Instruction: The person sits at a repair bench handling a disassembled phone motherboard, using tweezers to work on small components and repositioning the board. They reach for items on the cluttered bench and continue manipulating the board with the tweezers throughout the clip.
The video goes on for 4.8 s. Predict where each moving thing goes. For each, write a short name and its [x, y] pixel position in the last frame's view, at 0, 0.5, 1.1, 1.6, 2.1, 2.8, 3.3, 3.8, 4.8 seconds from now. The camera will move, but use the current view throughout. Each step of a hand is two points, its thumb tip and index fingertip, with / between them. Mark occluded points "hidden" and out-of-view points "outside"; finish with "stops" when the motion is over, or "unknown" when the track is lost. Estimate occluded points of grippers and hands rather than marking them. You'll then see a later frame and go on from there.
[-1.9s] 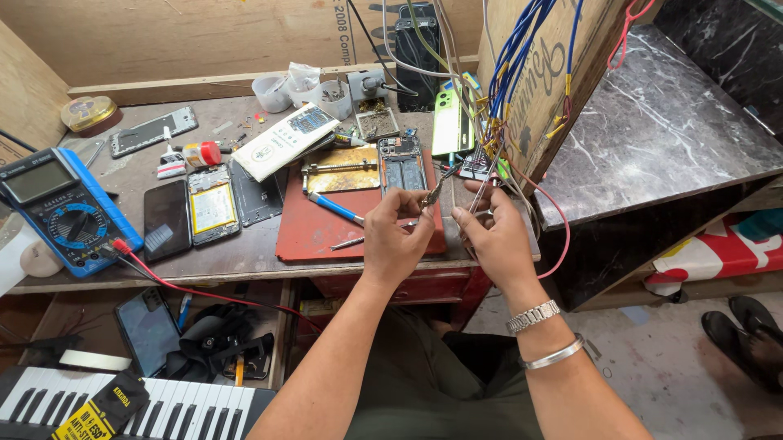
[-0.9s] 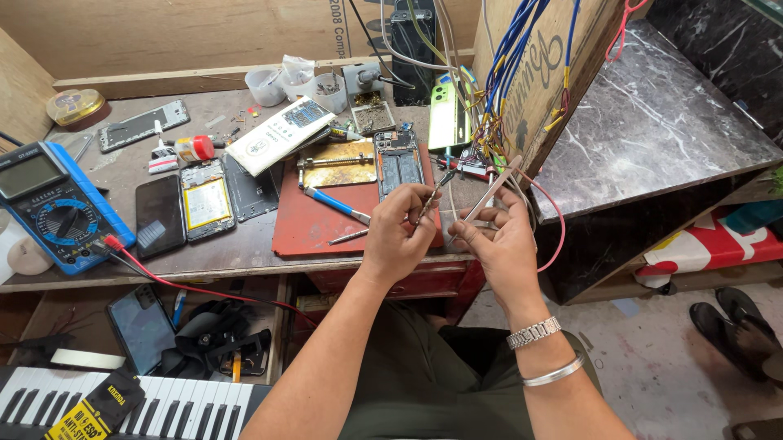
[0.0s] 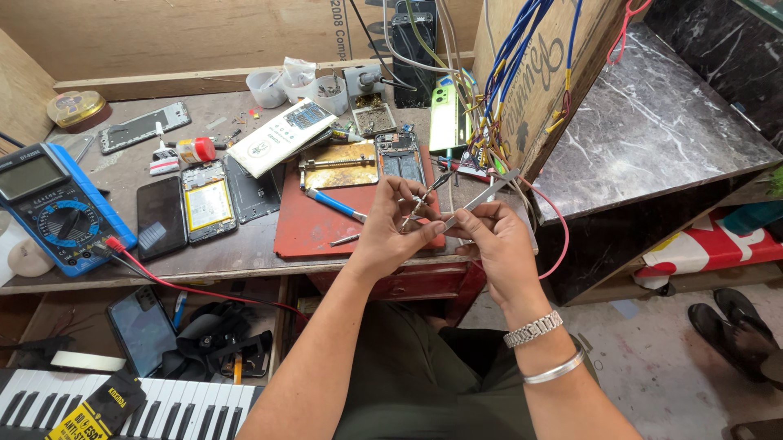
small phone motherboard: [416, 209] [412, 209] [411, 210] [410, 210] [407, 216] [410, 210] [399, 203] [398, 203] [409, 185]
long metal tweezers: [480, 199] [482, 200] [470, 204] [469, 209] [472, 221] [472, 229] [459, 216] [457, 217] [473, 197]
left hand: [438, 227]/[408, 200] [437, 227]/[410, 198] [435, 226]/[408, 202] [434, 227]/[407, 204] [432, 229]/[406, 209] [434, 223]/[407, 205] [426, 212]/[396, 195] [426, 210]/[393, 195] [432, 188]/[406, 181]
right hand: [464, 212]/[471, 213] [465, 212]/[474, 206] [496, 174]/[489, 176] [483, 189]/[482, 189] [481, 184]/[479, 178] [461, 200]/[458, 200] [456, 200]/[453, 199] [455, 204]/[451, 202] [558, 215]/[554, 216]

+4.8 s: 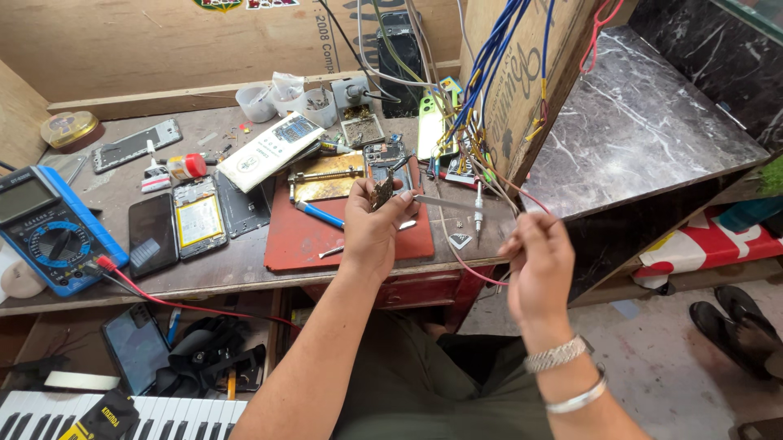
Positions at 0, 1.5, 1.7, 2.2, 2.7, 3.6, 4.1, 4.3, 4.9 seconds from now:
small phone motherboard: [382, 193] [390, 189] [391, 189] [392, 190] [395, 191] [400, 196] [398, 197] [402, 200] [395, 195]
long metal tweezers: [445, 203] [466, 199] [465, 198] [466, 200] [457, 196] [476, 200] stops
left hand: [405, 195]/[379, 189] [360, 183]/[390, 174] [361, 183]/[390, 174] [365, 181]/[392, 174] [363, 180]/[393, 171] [367, 184]/[396, 178] [367, 186]/[394, 180] [369, 187]/[396, 180] [360, 185]/[392, 177]
right hand: [529, 217]/[526, 219] [442, 194]/[442, 195] [440, 194]/[440, 195] [439, 195]/[439, 196] [440, 202]/[437, 197] [452, 199]/[450, 197] [454, 197]/[453, 196] [456, 199]/[454, 198] [448, 199]/[447, 199]

